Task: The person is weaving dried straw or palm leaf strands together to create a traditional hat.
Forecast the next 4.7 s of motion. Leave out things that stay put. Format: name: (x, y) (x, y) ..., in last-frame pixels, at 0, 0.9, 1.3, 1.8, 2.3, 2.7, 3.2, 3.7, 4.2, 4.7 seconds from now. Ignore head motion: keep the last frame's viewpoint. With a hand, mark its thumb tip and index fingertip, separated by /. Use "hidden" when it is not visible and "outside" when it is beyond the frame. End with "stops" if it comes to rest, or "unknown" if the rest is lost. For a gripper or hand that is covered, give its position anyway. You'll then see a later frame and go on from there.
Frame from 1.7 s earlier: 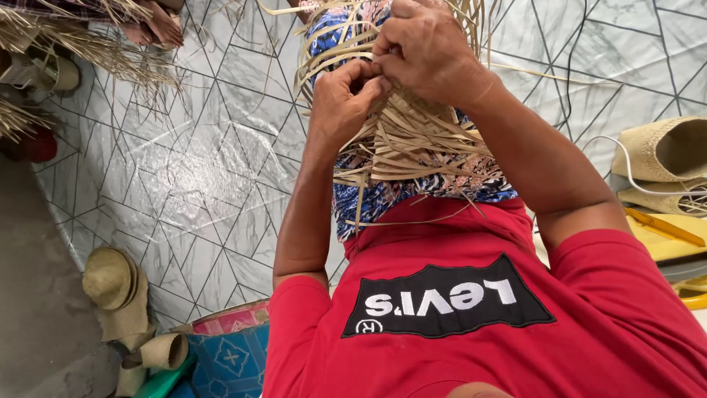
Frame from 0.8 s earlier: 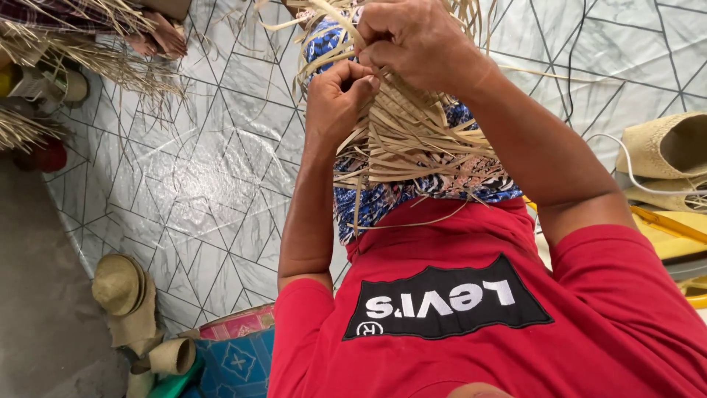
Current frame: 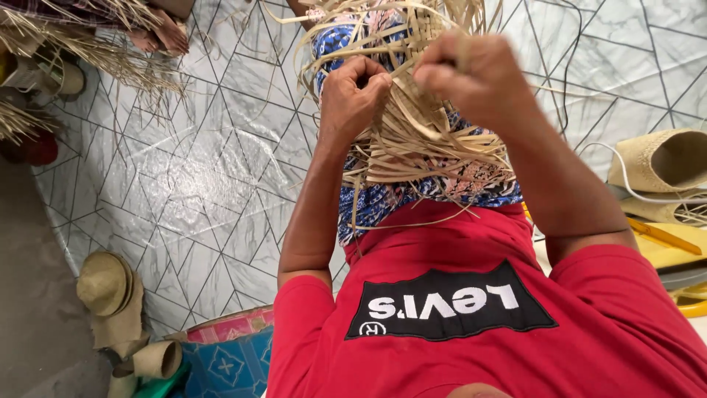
left hand: (384, 79)/(385, 84) (383, 81)/(382, 86) (384, 80)/(381, 82) (389, 76)/(387, 73) (390, 72)/(390, 72) (389, 65)/(385, 68) (393, 62)/(390, 71) (392, 61)/(393, 63) (392, 60)/(387, 52) (393, 60)/(393, 55)
right hand: (424, 77)/(420, 77) (393, 44)/(390, 42) (377, 35)/(378, 24) (379, 41)/(366, 26) (377, 25)/(376, 18) (398, 68)/(414, 60) outside/(574, 13) (437, 79)/(433, 75) (416, 72)/(400, 44) (438, 43)/(438, 31)

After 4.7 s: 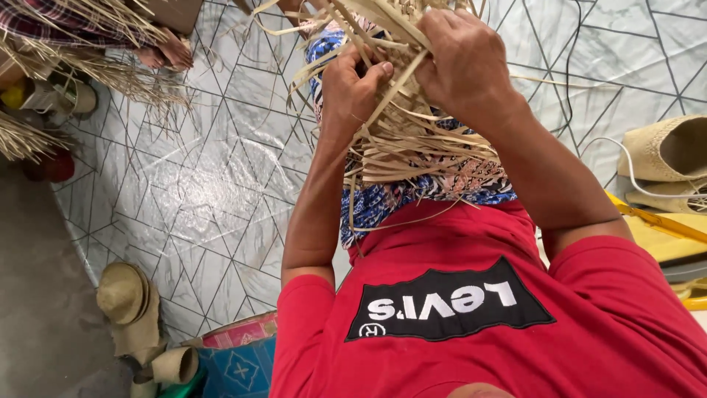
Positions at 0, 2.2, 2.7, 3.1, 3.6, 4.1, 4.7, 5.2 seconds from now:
partly woven straw hat: (407, 105) (419, 93) (401, 111) (398, 111) (395, 125) (388, 113) (399, 99) (389, 99)
left hand: (386, 66)/(386, 62) (405, 53)/(393, 58) unknown
right hand: (428, 48)/(427, 36) (427, 110)/(424, 108) (404, 98)/(402, 92) (404, 104)/(403, 78) (376, 90)/(374, 79) (374, 135)/(381, 69) (411, 121)/(398, 59) (404, 117)/(386, 63)

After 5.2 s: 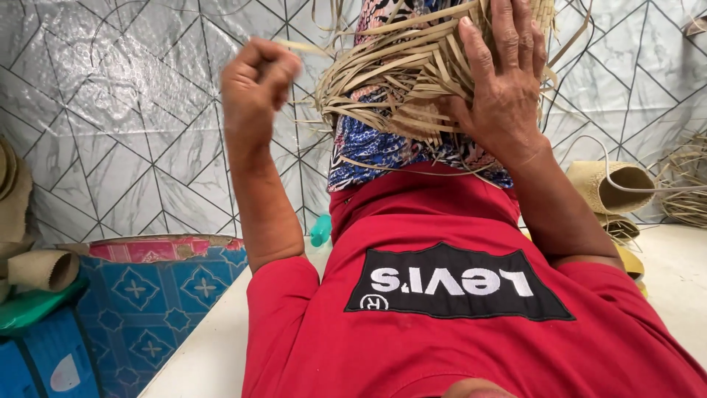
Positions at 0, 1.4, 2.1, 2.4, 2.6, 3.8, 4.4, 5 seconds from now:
partly woven straw hat: (442, 64) (445, 63) (463, 44) (489, 35) (488, 41) (529, 65) (531, 53) (507, 88)
left hand: (295, 67)/(291, 60) (393, 84)/(392, 93) (387, 72)/(388, 85) (341, 89)/(331, 76) (337, 82)/(324, 64) (463, 111)/(461, 117) (447, 107)/(442, 110) (483, 89)/(476, 90)
right hand: (444, 89)/(462, 22) (432, 81)/(424, 74) (427, 107)/(421, 110) (492, 75)/(562, 11) (536, 40)/outside outside outside outside

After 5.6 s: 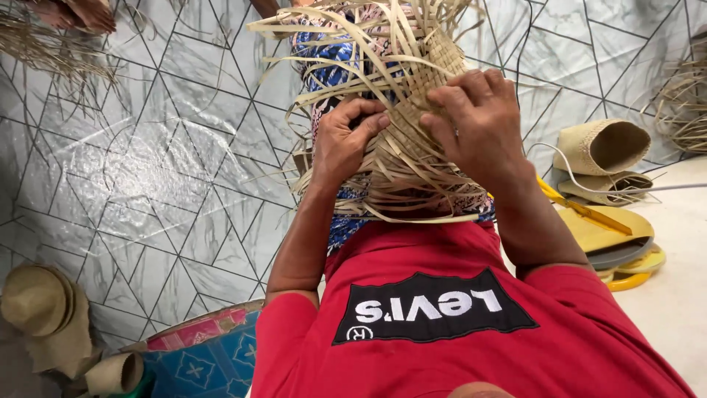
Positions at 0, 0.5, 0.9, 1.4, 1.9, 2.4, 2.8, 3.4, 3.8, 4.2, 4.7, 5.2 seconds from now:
left hand: (387, 121)/(386, 112) (385, 115)/(379, 111) (386, 107)/(375, 112) (386, 103)/(376, 96) (385, 96)/(352, 67) (393, 108)/(399, 95) (382, 89)/(385, 78) (393, 87)/(394, 65) (384, 37)/(398, 32) (397, 75)/(399, 69) (416, 31)/(420, 20) outside
right hand: (425, 110)/(434, 97) (416, 103)/(418, 89) (409, 92)/(408, 82) (401, 82)/(402, 84) (393, 81)/(399, 83) (410, 85)/(409, 85) (402, 79)/(403, 82) (415, 86)/(411, 83) (407, 87)/(409, 88) (408, 93)/(411, 90) (400, 89)/(416, 68) (403, 90)/(416, 70)

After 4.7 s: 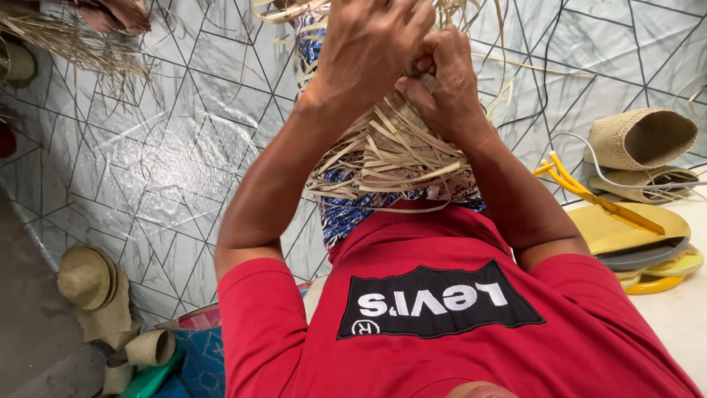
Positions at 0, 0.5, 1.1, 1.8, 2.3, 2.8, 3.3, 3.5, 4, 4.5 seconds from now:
partly woven straw hat: (402, 119) (408, 108) (403, 104) (416, 101) (411, 105) (409, 119) (408, 101) stops
left hand: (418, 19)/(420, 6) outside (286, 184)/(278, 146) (388, 90)/(387, 86) (383, 92)/(388, 88) (385, 93)/(391, 87) (388, 76)/(388, 79) (392, 79)/(390, 86) (390, 84)/(397, 87) (395, 86)/(393, 87)
right hand: (406, 80)/(419, 57) (408, 80)/(419, 59) (426, 65)/(411, 67) (444, 68)/(441, 51) (426, 90)/(418, 82) (386, 70)/(394, 64) (405, 111)/(402, 105) (421, 107)/(428, 97) (406, 104)/(432, 113) (411, 99)/(418, 108)

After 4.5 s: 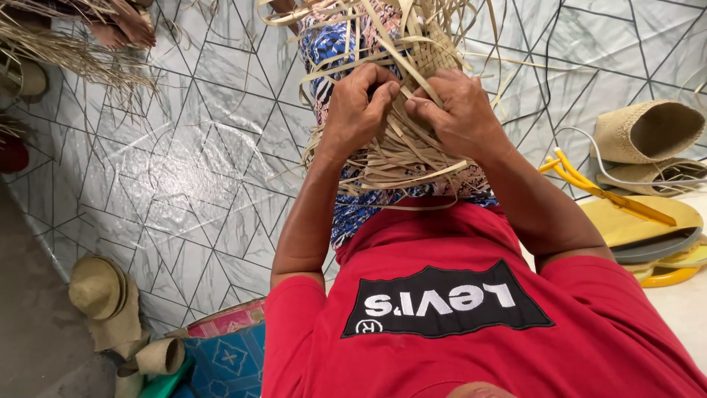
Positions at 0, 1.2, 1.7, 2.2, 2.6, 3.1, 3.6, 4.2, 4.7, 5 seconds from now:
partly woven straw hat: (407, 102) (416, 108) (404, 108) (414, 107) (411, 110) (417, 116) (418, 114) (417, 112) (420, 100) (428, 98)
left hand: (394, 88)/(392, 89) (398, 84)/(398, 82) (393, 72)/(390, 77) (401, 83)/(400, 87) (397, 82)/(398, 81) (392, 85)/(388, 91) (402, 86)/(400, 78) (402, 84)/(401, 64) (403, 78)/(393, 70) (411, 69)/(393, 71)
right hand: (411, 101)/(418, 109) (384, 65)/(420, 56) (409, 104)/(412, 96) (419, 96)/(441, 97) (419, 97)/(433, 96) (435, 95)/(436, 73) (408, 51)/(402, 34) (393, 37)/(405, 48) (425, 90)/(438, 90) (476, 61)/(497, 31)

